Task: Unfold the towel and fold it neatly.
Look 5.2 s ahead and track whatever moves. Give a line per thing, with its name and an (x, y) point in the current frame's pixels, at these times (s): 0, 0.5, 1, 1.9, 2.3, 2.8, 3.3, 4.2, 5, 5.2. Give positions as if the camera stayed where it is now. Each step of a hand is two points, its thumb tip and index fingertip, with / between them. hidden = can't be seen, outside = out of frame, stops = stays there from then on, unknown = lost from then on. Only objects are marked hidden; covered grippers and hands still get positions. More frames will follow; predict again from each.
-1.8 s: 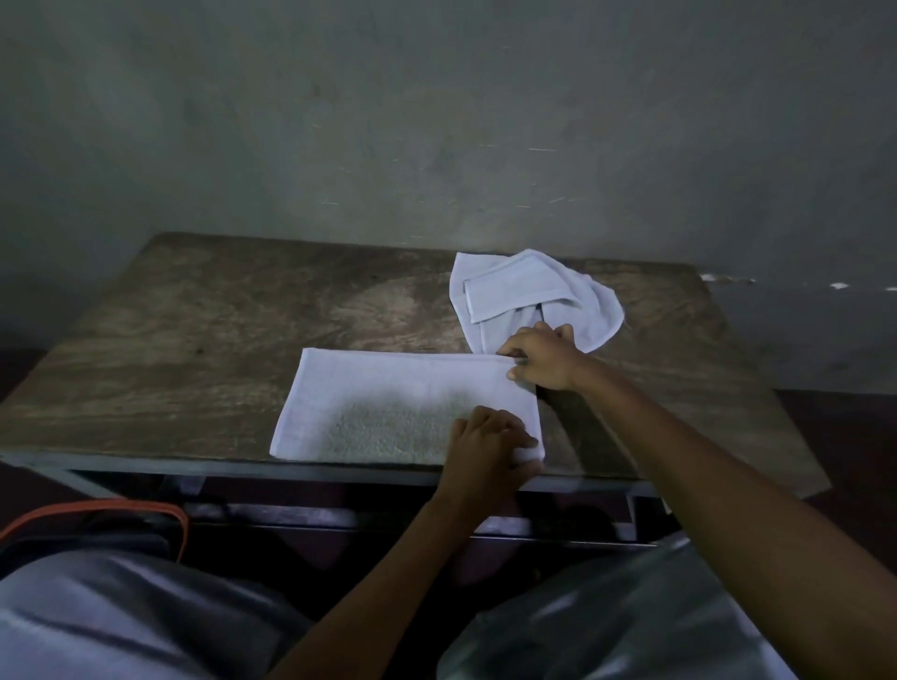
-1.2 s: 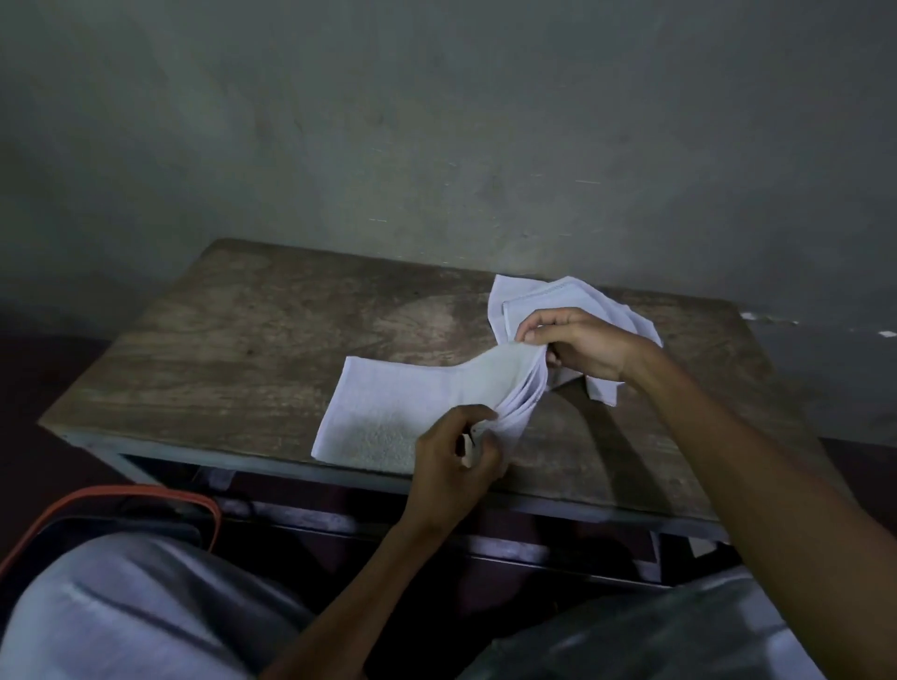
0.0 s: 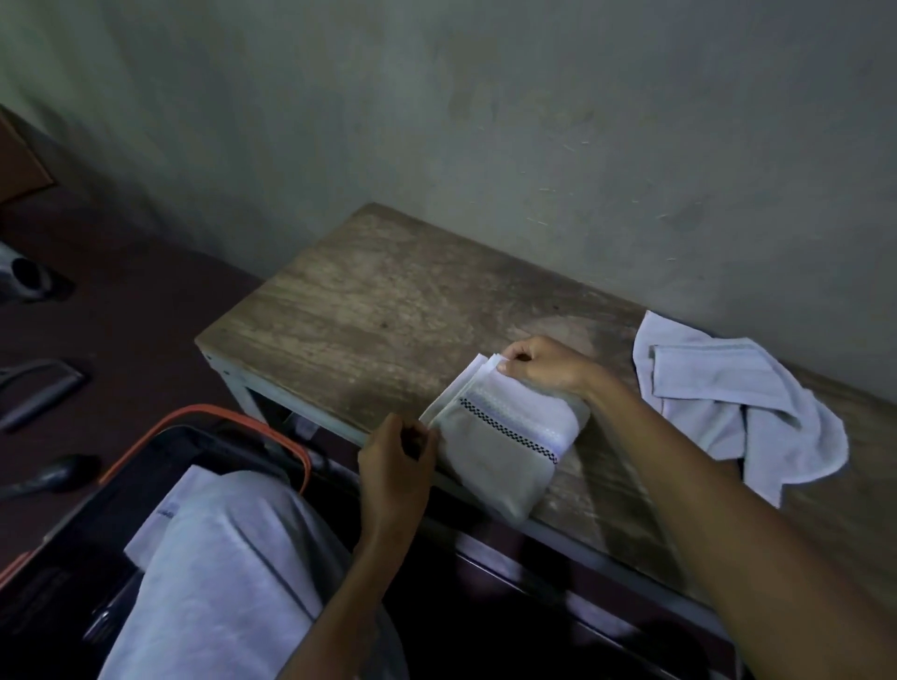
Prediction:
white towel with checkered stripe: (505, 436) (524, 464) (523, 465) (519, 450) (507, 449) (519, 446) (520, 447) (535, 449) (524, 441) (523, 441)
left hand: (432, 431)/(422, 441) (474, 411)/(465, 391) (463, 406)/(464, 402) (462, 388)/(458, 385) (422, 405)/(427, 408) (465, 501)/(470, 512) (484, 499)/(482, 514) (530, 438)/(514, 433) (568, 439)/(548, 394) (562, 435)/(547, 396)
right hand: (496, 364)/(499, 371) (566, 429)/(575, 432) (554, 426)/(555, 418) (556, 394)/(556, 377) (504, 441)/(509, 383) (469, 429)/(482, 376) (471, 427)/(485, 377) (609, 432)/(604, 423) (579, 489)/(584, 477) (569, 492)/(570, 476)

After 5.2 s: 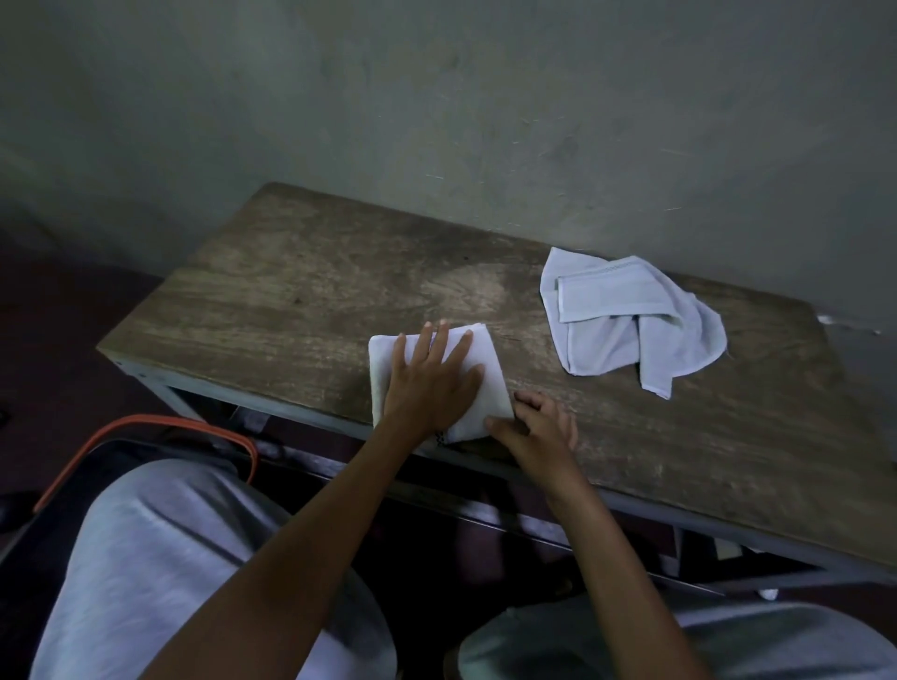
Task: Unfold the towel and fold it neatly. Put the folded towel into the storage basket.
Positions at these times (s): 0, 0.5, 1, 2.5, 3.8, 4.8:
white towel with checkered stripe: (442, 384) (442, 386) (444, 388) (441, 387) (390, 382) outside
left hand: (475, 371)/(461, 340) (476, 371)/(460, 340) (477, 370)/(461, 335) (417, 375)/(405, 340) (331, 373)/(309, 346) outside
right hand: (484, 419)/(489, 407) (478, 432)/(485, 418) (482, 433)/(484, 416) (470, 365)/(484, 331) (442, 354)/(445, 331) outside

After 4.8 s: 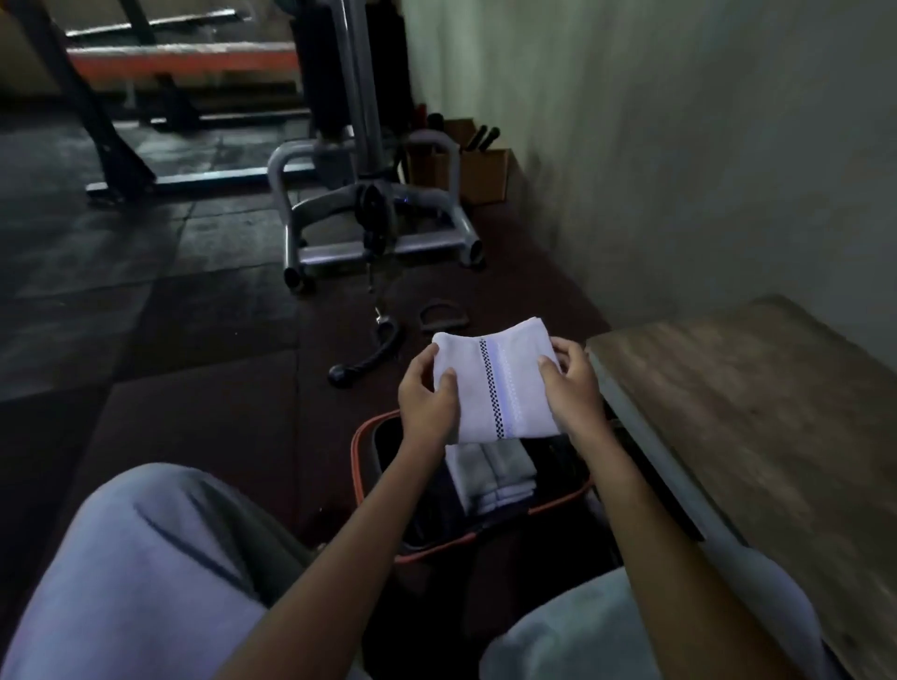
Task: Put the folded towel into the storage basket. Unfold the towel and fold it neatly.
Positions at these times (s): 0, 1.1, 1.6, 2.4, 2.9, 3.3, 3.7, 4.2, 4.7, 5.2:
white towel with checkered stripe: (498, 383) (486, 451) (486, 454) (508, 455) (508, 455) (508, 455) (508, 455) (508, 455) hidden hidden
left hand: (449, 371)/(438, 345) (460, 447)/(457, 433) (476, 450)/(461, 434) (472, 433)/(466, 426) (540, 393)/(522, 387) (697, 426)/(681, 405) outside outside outside outside
right hand: (543, 359)/(544, 342) (515, 430)/(515, 419) (495, 438)/(498, 421) (504, 428)/(508, 411) (600, 395)/(606, 385) (787, 445)/(804, 436) outside outside outside outside

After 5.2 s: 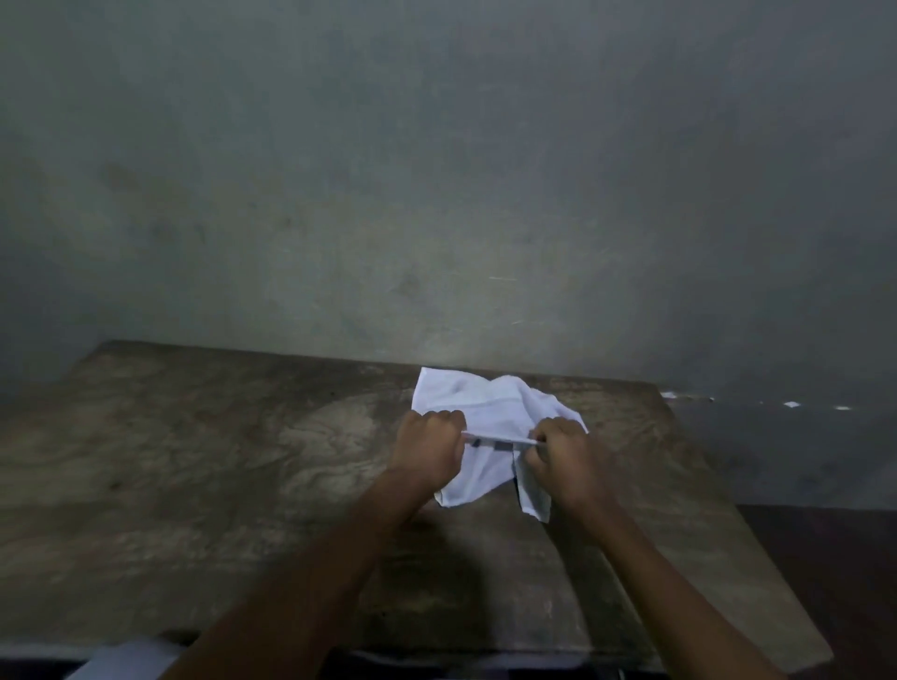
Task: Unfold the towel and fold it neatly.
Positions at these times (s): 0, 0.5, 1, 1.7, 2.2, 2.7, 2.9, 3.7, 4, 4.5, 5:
white towel with checkered stripe: (493, 439) (462, 442) (455, 251) (404, 215) (390, 137) (419, 251) (435, 209) (415, 636) (408, 604) (428, 505) (426, 500)
left hand: (462, 427)/(458, 425) (331, 378)/(355, 351) outside outside unknown
right hand: (529, 443)/(532, 438) (557, 408)/(582, 417) outside outside outside outside outside (748, 529)/(695, 469) (574, 557)/(576, 561) (529, 417)/(526, 424) (514, 421)/(510, 420)

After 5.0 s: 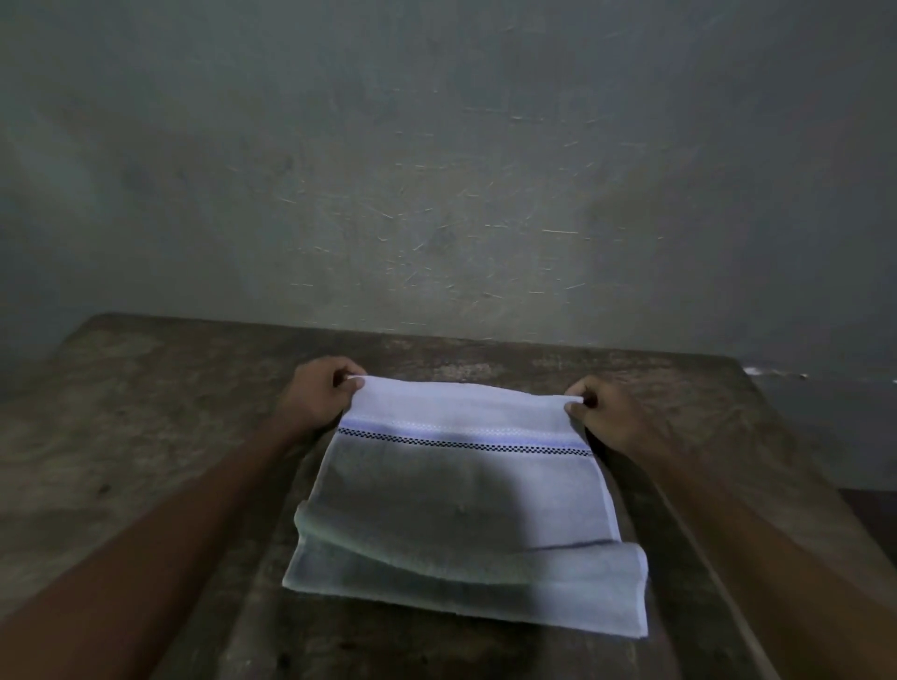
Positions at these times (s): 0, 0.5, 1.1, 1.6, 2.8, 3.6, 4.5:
white towel with checkered stripe: (467, 502) (468, 503) (505, 412) (510, 418) (471, 610) (470, 483) (466, 493)
left hand: (358, 378)/(362, 377) (360, 397)/(357, 391) (238, 197)/(247, 193) (86, 24)/(142, 105) outside (343, 418)/(349, 413) (340, 441)/(339, 426)
right hand: (570, 406)/(565, 404) (591, 432)/(597, 441) (810, 240)/(869, 262) outside outside (592, 425)/(586, 425) (582, 452)/(591, 459)

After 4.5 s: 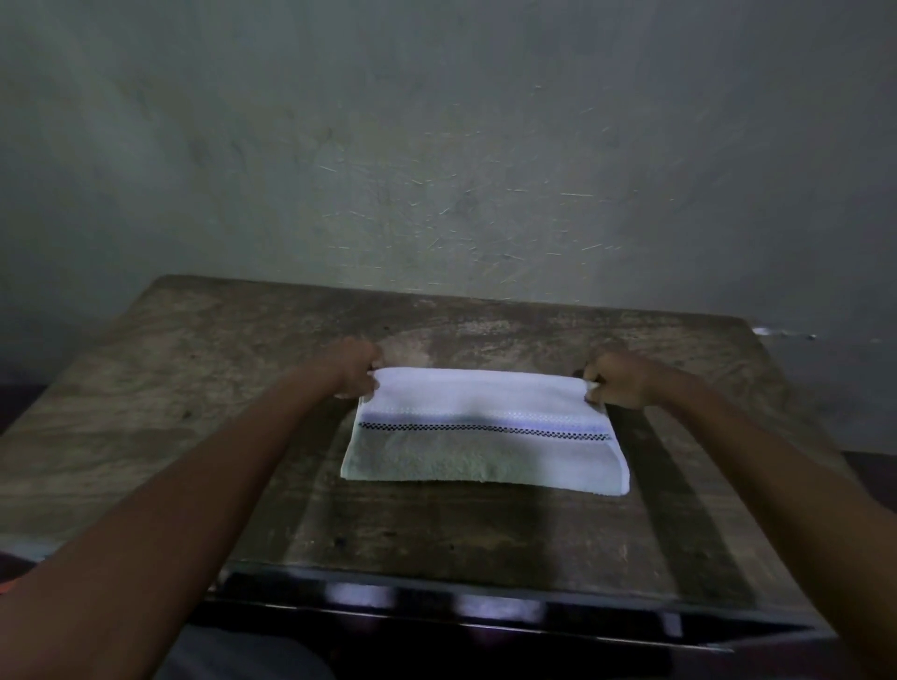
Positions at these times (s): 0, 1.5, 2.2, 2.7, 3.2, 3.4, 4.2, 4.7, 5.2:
white towel with checkered stripe: (486, 429) (489, 433) (488, 461) (487, 465) (489, 455) (486, 462) (552, 462) (569, 457) (571, 465)
left hand: (377, 383)/(375, 372) (352, 468)/(357, 460) (459, 457)/(447, 431) (366, 486)/(343, 452) (355, 489)/(337, 489) (360, 488)/(332, 478) (587, 512)/(582, 497) (649, 523)/(640, 513) (569, 444)/(582, 417)
right hand: (590, 396)/(598, 402) (631, 471)/(638, 477) (502, 451)/(511, 410) (588, 435)/(620, 416) (388, 402)/(367, 394) (391, 400)/(385, 405) (566, 385)/(566, 384) (612, 405)/(607, 395) (619, 490)/(604, 468)

